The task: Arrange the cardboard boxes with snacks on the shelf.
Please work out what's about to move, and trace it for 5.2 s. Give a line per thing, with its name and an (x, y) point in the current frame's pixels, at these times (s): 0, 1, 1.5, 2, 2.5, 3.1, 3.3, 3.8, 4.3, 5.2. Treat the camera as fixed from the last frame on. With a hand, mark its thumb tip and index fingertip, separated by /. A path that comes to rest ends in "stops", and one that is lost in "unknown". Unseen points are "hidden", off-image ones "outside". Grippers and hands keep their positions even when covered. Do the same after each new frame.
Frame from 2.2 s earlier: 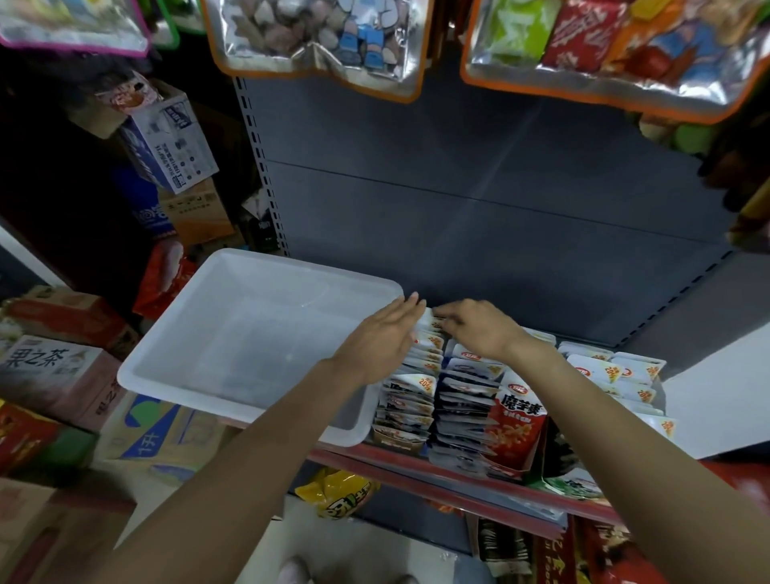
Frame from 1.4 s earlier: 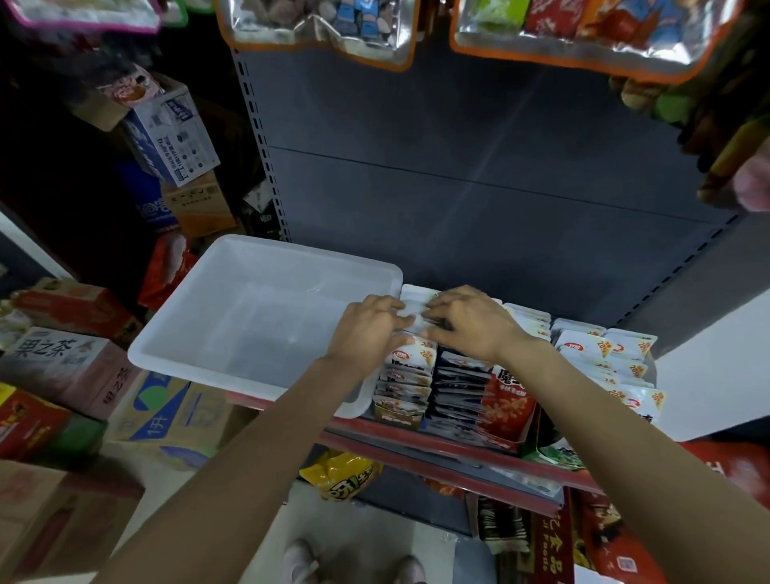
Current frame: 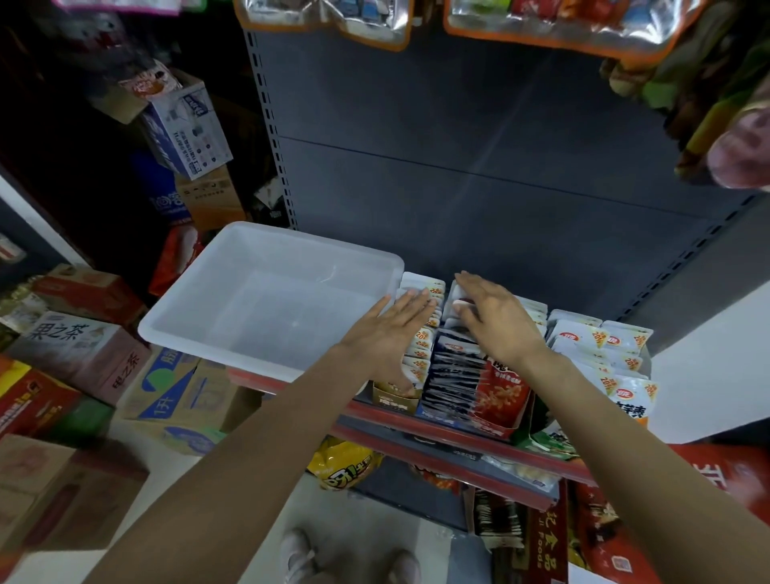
left hand: (416, 383)/(432, 294) (463, 304)/(471, 296) (460, 311)/(478, 282) (471, 324)/(457, 323) (462, 325)/(458, 321) (458, 332)/(453, 331) (459, 328)/(450, 329) (483, 358)/(468, 313) (462, 340)/(466, 312) (458, 345)/(466, 337)
right hand: (458, 300)/(459, 268) (514, 292)/(497, 286) (501, 322)/(473, 311) (477, 309)/(475, 300) (474, 300)/(476, 294) (486, 302)/(481, 303) (496, 308)/(491, 311) (483, 288)/(469, 281) (484, 297)/(481, 309) (480, 307)/(479, 316)

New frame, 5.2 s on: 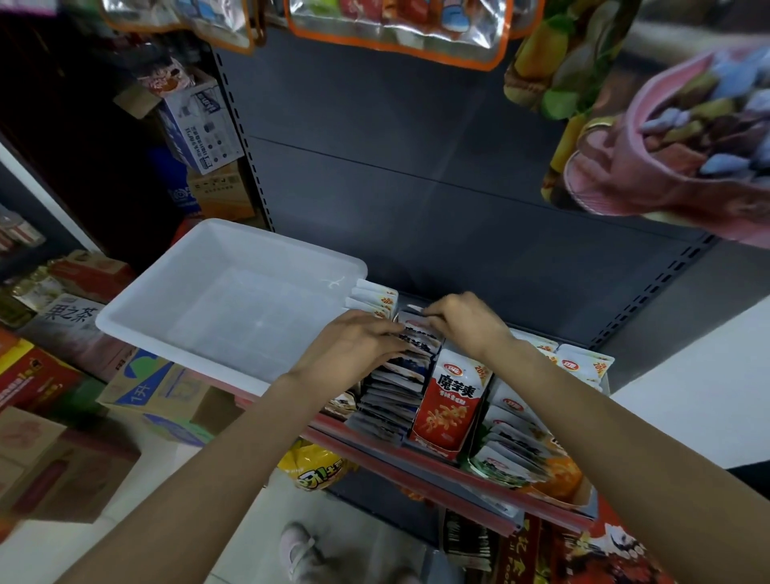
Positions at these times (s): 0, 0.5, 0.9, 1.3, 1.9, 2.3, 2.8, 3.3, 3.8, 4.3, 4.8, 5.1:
left hand: (393, 359)/(404, 352) (386, 363)/(404, 343) (376, 376)/(395, 366) (375, 369)/(393, 362) (389, 354)/(407, 324) (398, 351)/(416, 331) (402, 361)/(405, 345) (402, 369)/(402, 351) (375, 381)/(396, 362) (388, 358)/(408, 340) (384, 373)/(397, 361) (376, 376)/(396, 366)
right hand: (427, 321)/(428, 330) (433, 322)/(428, 333) (431, 325)/(434, 331) (448, 319)/(448, 330) (432, 316)/(430, 327) (438, 321)/(447, 331) (425, 315)/(430, 336) (436, 331)/(421, 333) (415, 354)/(412, 341) (426, 330)/(418, 333) (414, 351)/(415, 331) (420, 343)/(415, 345)

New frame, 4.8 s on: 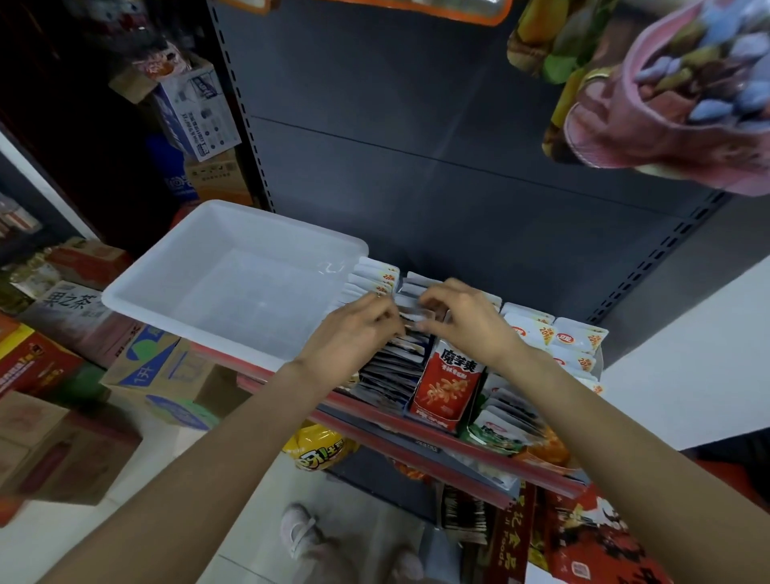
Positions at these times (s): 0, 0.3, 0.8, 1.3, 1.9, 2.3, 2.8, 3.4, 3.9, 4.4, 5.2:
left hand: (386, 344)/(399, 332) (379, 347)/(398, 337) (378, 349)/(395, 339) (385, 339)/(417, 325) (391, 328)/(417, 324) (398, 324)/(417, 325) (398, 331)/(411, 322) (390, 328)/(401, 322) (392, 360)/(397, 339) (381, 341)/(390, 339) (387, 363)/(391, 356)
right hand: (415, 322)/(417, 304) (421, 315)/(416, 318) (438, 327)/(421, 321) (414, 325)/(413, 319) (428, 316)/(415, 311) (430, 316)/(422, 312) (423, 347)/(408, 310) (426, 327)/(419, 324) (421, 350)/(418, 336) (432, 342)/(423, 337) (419, 349)/(415, 320)

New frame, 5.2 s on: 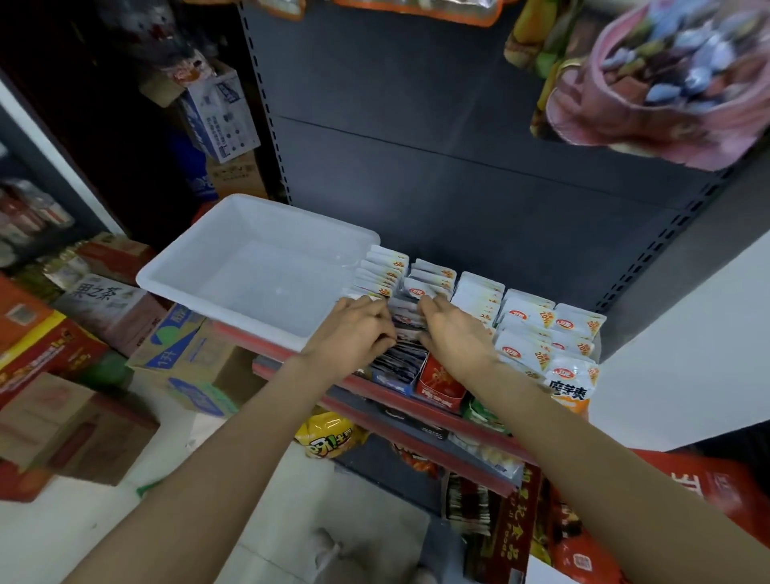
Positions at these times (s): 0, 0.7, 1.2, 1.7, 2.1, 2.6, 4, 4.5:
bunch of blue and white snack packets: (405, 341) (403, 355) (407, 348) (407, 349) (406, 349) (405, 343) (416, 335) (412, 312)
left hand: (394, 338)/(398, 333) (390, 354)/(407, 327) (373, 376)/(388, 345) (368, 384)/(389, 342) (357, 371)/(395, 324) (379, 361)/(382, 321) (426, 309)/(426, 272) (404, 281)/(409, 281)
right hand: (425, 328)/(422, 302) (427, 316)/(426, 315) (425, 338)/(418, 324) (428, 335)/(433, 355) (428, 343)/(420, 333) (400, 365)/(416, 349) (444, 292)/(436, 284) (456, 294)/(445, 294)

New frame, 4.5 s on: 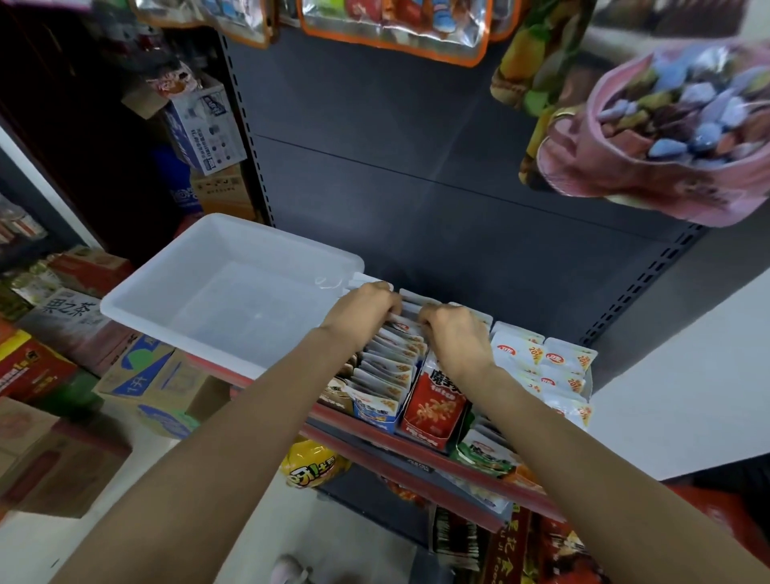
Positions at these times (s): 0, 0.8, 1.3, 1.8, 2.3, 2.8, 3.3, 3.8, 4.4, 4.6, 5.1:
bunch of blue and white snack packets: (392, 360) (391, 358) (406, 344) stops
left hand: (388, 314)/(393, 313) (385, 306)/(395, 314) (422, 347)/(422, 305) (450, 380)/(460, 320) (443, 381)/(463, 340) (421, 385)/(448, 362) (418, 388)/(454, 333) (425, 370)/(450, 348) (432, 377)/(470, 311) (446, 374)/(473, 310) (542, 454)/(536, 356)
right hand: (443, 327)/(431, 328) (438, 330)/(419, 326) (449, 322)/(446, 295) (489, 332)/(484, 300) (469, 335)/(470, 331) (472, 332)/(473, 339) (474, 328)/(489, 342) (478, 321)/(487, 334) (480, 328)/(468, 299) (482, 328)/(473, 298) (538, 354)/(533, 326)

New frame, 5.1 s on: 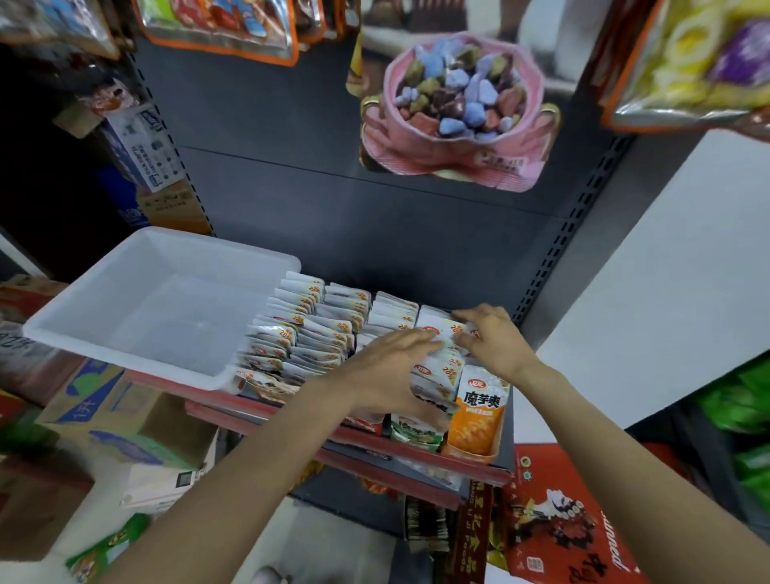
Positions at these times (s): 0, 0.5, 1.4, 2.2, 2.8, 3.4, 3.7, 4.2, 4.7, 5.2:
left hand: (450, 419)/(448, 331) (427, 413)/(437, 320) (428, 405)/(440, 331) (426, 400)/(436, 337) (428, 398)/(436, 334) (431, 411)/(433, 325) (431, 410)/(434, 326) (429, 407)/(433, 315) (430, 409)/(430, 309) (433, 407)/(440, 348)
right hand: (457, 331)/(454, 306) (451, 349)/(437, 340) (448, 330)/(455, 344) (447, 333)/(461, 348) (467, 345)/(438, 316) (456, 339)/(439, 306) (446, 317)/(435, 309) (455, 316)/(447, 314) (443, 320)/(441, 300) (449, 342)/(447, 335)

